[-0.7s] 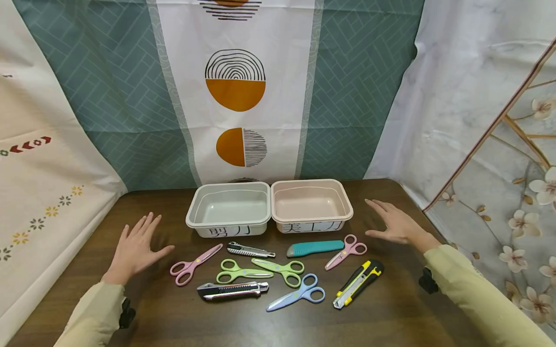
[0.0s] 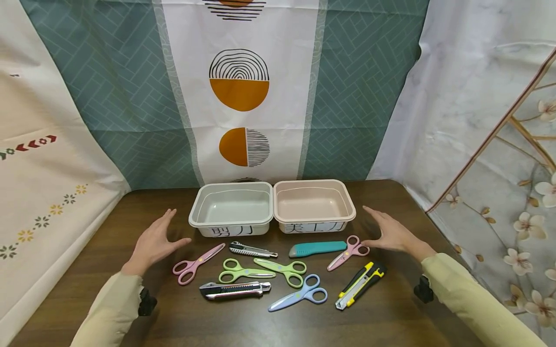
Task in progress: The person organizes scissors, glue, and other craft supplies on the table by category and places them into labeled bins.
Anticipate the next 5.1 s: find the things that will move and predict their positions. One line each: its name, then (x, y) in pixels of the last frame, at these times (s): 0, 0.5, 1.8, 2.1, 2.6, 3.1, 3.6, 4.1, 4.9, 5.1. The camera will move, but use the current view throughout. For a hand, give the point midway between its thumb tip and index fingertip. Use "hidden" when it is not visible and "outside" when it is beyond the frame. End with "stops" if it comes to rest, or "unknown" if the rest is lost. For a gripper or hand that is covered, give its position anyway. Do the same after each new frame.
small pink scissors: (348, 253) (348, 253) (347, 252) (348, 252) (346, 253) (344, 252) (339, 248) (325, 247) (301, 220) (295, 217)
left hand: (179, 225) (186, 221) (193, 220) stops
right hand: (361, 226) (356, 233) (349, 245) (349, 246) (350, 249) (351, 248) (346, 246) (333, 245) (311, 217) (305, 213)

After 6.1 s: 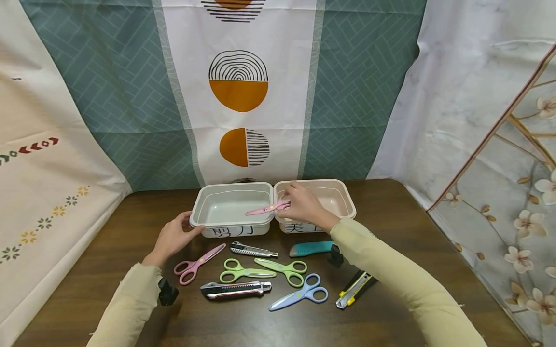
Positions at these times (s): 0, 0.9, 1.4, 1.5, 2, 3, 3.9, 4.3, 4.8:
small pink scissors: (271, 208) (251, 204) (246, 206) (246, 206) (243, 206) (258, 218) stops
right hand: (279, 205) (262, 202) (256, 205) (256, 205) (253, 207) (254, 199) (279, 215) (296, 236) (304, 258)

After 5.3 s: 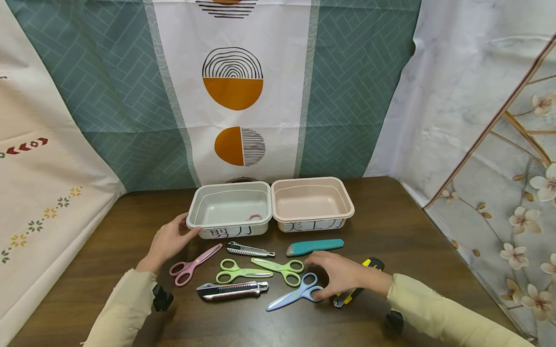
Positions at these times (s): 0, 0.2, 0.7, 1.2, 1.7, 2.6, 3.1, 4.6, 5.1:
blue scissors: (297, 293) (297, 293) (297, 293) (298, 294) (299, 291) (291, 272) (287, 261) (273, 231) (268, 219)
right hand: (305, 282) (307, 289) (308, 292) (310, 294) (311, 290) (304, 271) (300, 261) (283, 229) (277, 219)

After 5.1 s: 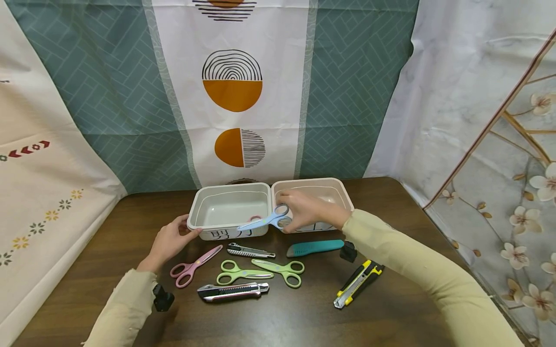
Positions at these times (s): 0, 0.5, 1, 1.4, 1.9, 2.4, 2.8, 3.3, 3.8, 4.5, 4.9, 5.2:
blue scissors: (268, 220) (263, 211) (256, 201) (253, 202) (251, 206) (253, 209) (252, 209) (248, 208) (245, 220) stops
right hand: (277, 219) (272, 209) (265, 201) (261, 201) (257, 203) (255, 205) (253, 205) (250, 206) (248, 206) (254, 205) (258, 206) (262, 209)

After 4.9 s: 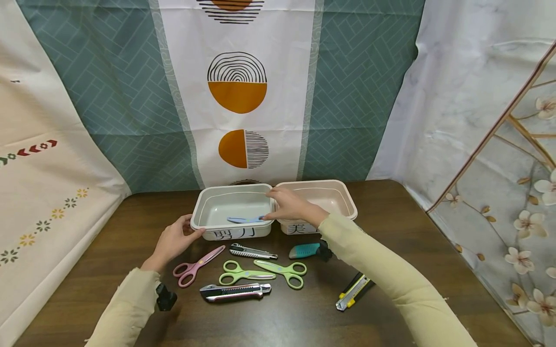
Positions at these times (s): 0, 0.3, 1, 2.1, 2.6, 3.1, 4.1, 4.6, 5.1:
green scissors: (282, 271) (282, 271) (282, 271) (282, 271) (282, 271) (282, 270) (287, 269) (288, 263) (285, 253)
right hand: (261, 207) (265, 210) (272, 230) (284, 267) (288, 277) (289, 280) (297, 281) (299, 273) (296, 262)

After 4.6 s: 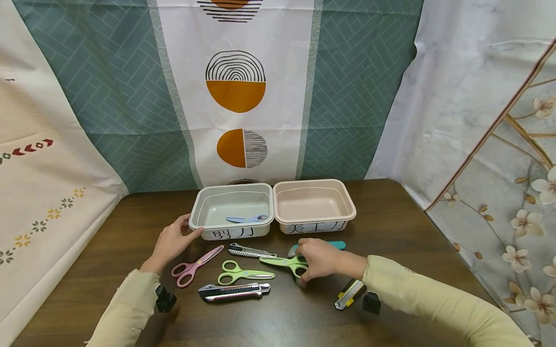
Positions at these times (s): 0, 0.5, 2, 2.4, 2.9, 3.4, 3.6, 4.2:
green scissors: (287, 262) (285, 253) (266, 210) (261, 205) (259, 205) stops
right hand: (298, 273) (295, 262) (274, 216) (270, 209) (264, 205) (259, 206) stops

